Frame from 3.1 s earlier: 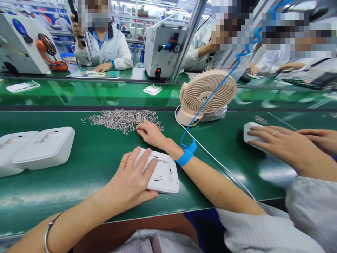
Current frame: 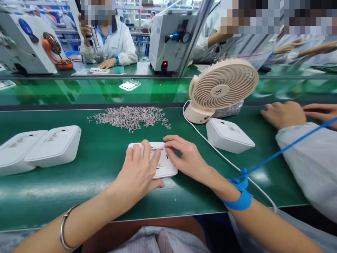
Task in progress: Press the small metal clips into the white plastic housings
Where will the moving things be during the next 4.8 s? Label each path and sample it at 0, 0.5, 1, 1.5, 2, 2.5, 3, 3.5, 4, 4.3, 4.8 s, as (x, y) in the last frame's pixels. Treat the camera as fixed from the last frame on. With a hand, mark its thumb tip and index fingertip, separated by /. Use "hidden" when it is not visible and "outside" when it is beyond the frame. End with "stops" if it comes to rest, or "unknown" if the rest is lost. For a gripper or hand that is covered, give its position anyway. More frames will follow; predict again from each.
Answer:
white plastic housing: (153, 160) (152, 159) (142, 153) (83, 149) (80, 152) stops
white plastic housing: (229, 136) (229, 136) (229, 136) (222, 133) (216, 136) (183, 146) (172, 166) (158, 174) (161, 172) (159, 171) (150, 152)
left hand: (160, 180)/(157, 149) (160, 178)/(156, 148) (153, 173)/(139, 146) (105, 144)/(89, 146) (126, 154)/(120, 139) (134, 160)/(130, 144) (159, 171)/(148, 145) (141, 155)/(146, 145) (157, 173)/(157, 154) (168, 197)/(161, 165) (164, 164)/(156, 148)
right hand: (168, 147)/(162, 150) (170, 154)/(160, 151) (195, 128)/(196, 120) (209, 130)/(223, 128) (209, 140)/(219, 122) (183, 163)/(182, 134) (182, 158)/(176, 157) (173, 125)/(169, 122) (169, 125)/(169, 128) (172, 123)/(173, 127) (172, 132)/(170, 134)

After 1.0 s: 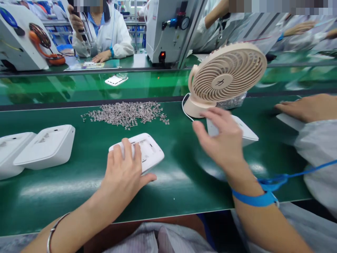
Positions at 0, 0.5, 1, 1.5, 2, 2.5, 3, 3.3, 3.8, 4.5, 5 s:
white plastic housing: (138, 153) (75, 151) (73, 154) stops
white plastic housing: (236, 130) (223, 127) (217, 131) (181, 144) (169, 166) (155, 176) (158, 174) (156, 172) (146, 151) (140, 146) (141, 145)
left hand: (151, 172)/(135, 145) (99, 144)/(83, 147) (121, 154)/(115, 138) (131, 159)/(127, 143) (157, 171)/(145, 143) (137, 155)/(143, 143) (154, 174)/(153, 154) (166, 198)/(158, 165) (162, 163)/(153, 146) (153, 154)/(150, 154) (146, 153)/(151, 155)
right hand: (194, 124)/(195, 116) (209, 125)/(224, 122) (209, 135)/(220, 116) (182, 162)/(180, 131) (180, 157)/(174, 155) (171, 121)/(167, 118) (167, 121)/(167, 124) (170, 119)/(171, 123) (170, 129)/(168, 131) (159, 157)/(147, 156) (156, 160)/(149, 159)

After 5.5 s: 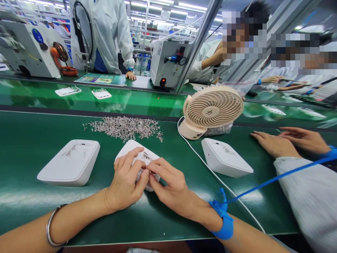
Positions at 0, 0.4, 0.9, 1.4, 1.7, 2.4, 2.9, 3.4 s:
left hand: (144, 169)/(145, 169) (143, 167)/(146, 168) (144, 167)/(146, 170) (158, 187)/(147, 163) (158, 186)/(146, 162) (158, 186)/(150, 162) (160, 187)/(150, 161) (160, 187)/(147, 163)
right hand: (153, 173)/(143, 171) (152, 171)/(143, 169) (152, 170)/(146, 172) (155, 160)/(152, 163) (155, 159)/(151, 162) (159, 161)/(152, 164) (159, 167)/(149, 164) (157, 162)/(153, 156)

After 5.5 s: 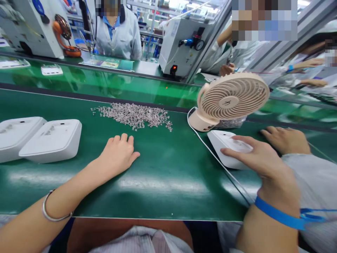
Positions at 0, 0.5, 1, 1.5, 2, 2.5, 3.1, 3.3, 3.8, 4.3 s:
white plastic housing: hidden (169, 161) (167, 160) (164, 161) (173, 164) (160, 171) (159, 171) (159, 172) (158, 171) (156, 170)
left hand: (136, 150)/(131, 139) (135, 128)/(135, 131) (172, 170)/(174, 166) (180, 186)/(172, 158) (153, 174)/(166, 163) (164, 204)/(162, 161) (160, 199)/(160, 165) (159, 200)/(163, 164) (163, 198)/(164, 163) (163, 196)/(163, 162)

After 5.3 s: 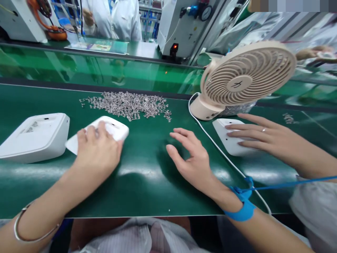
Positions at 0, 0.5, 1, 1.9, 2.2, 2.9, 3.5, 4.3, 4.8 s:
white plastic housing: (99, 137) (27, 132) (30, 130) stops
white plastic housing: (233, 136) (232, 138) (212, 146) (156, 167) (156, 169) (157, 170) (145, 166) (147, 161) (148, 161)
small metal clip: hidden hidden hidden hidden hidden (164, 117) (166, 129) (157, 147) hidden
left hand: (123, 144)/(113, 135) (84, 118)/(70, 117) (121, 139)/(117, 123) (148, 154)/(151, 140) (148, 156)/(151, 143) (148, 155)/(151, 143) (136, 150)/(143, 138) (156, 183)/(152, 157) (159, 185)/(155, 152)
right hand: (170, 146)/(168, 136) (214, 131)/(234, 125) unknown

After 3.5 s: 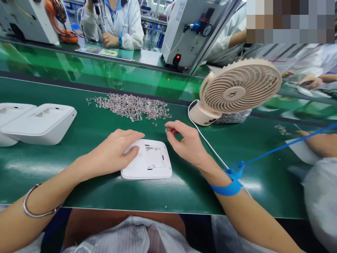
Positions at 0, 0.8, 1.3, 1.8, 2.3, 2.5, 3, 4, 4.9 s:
white plastic housing: (147, 160) (148, 157) (149, 157) (148, 157) (150, 157) (135, 141) (71, 124) (76, 126) (76, 126)
white plastic housing: hidden hidden hidden (228, 132) (228, 132) (228, 132) (204, 144) (156, 167) (139, 159)
small metal clip: (167, 129) (158, 146) hidden hidden hidden hidden hidden hidden hidden
small metal clip: hidden hidden hidden hidden hidden hidden hidden (163, 127) (159, 136)
left hand: (138, 146)/(145, 136) (155, 179)/(152, 155) (157, 181)/(155, 150) (159, 180)/(156, 150) (156, 177)/(153, 151) (139, 153)/(131, 135) (113, 131)/(104, 121) (147, 155)/(151, 143) (133, 140)/(135, 126)
right hand: (170, 131)/(163, 129) (162, 146)/(156, 151) (165, 152)/(157, 150) (164, 158)/(156, 150) (167, 150)/(159, 147) (175, 139)/(172, 135) unknown

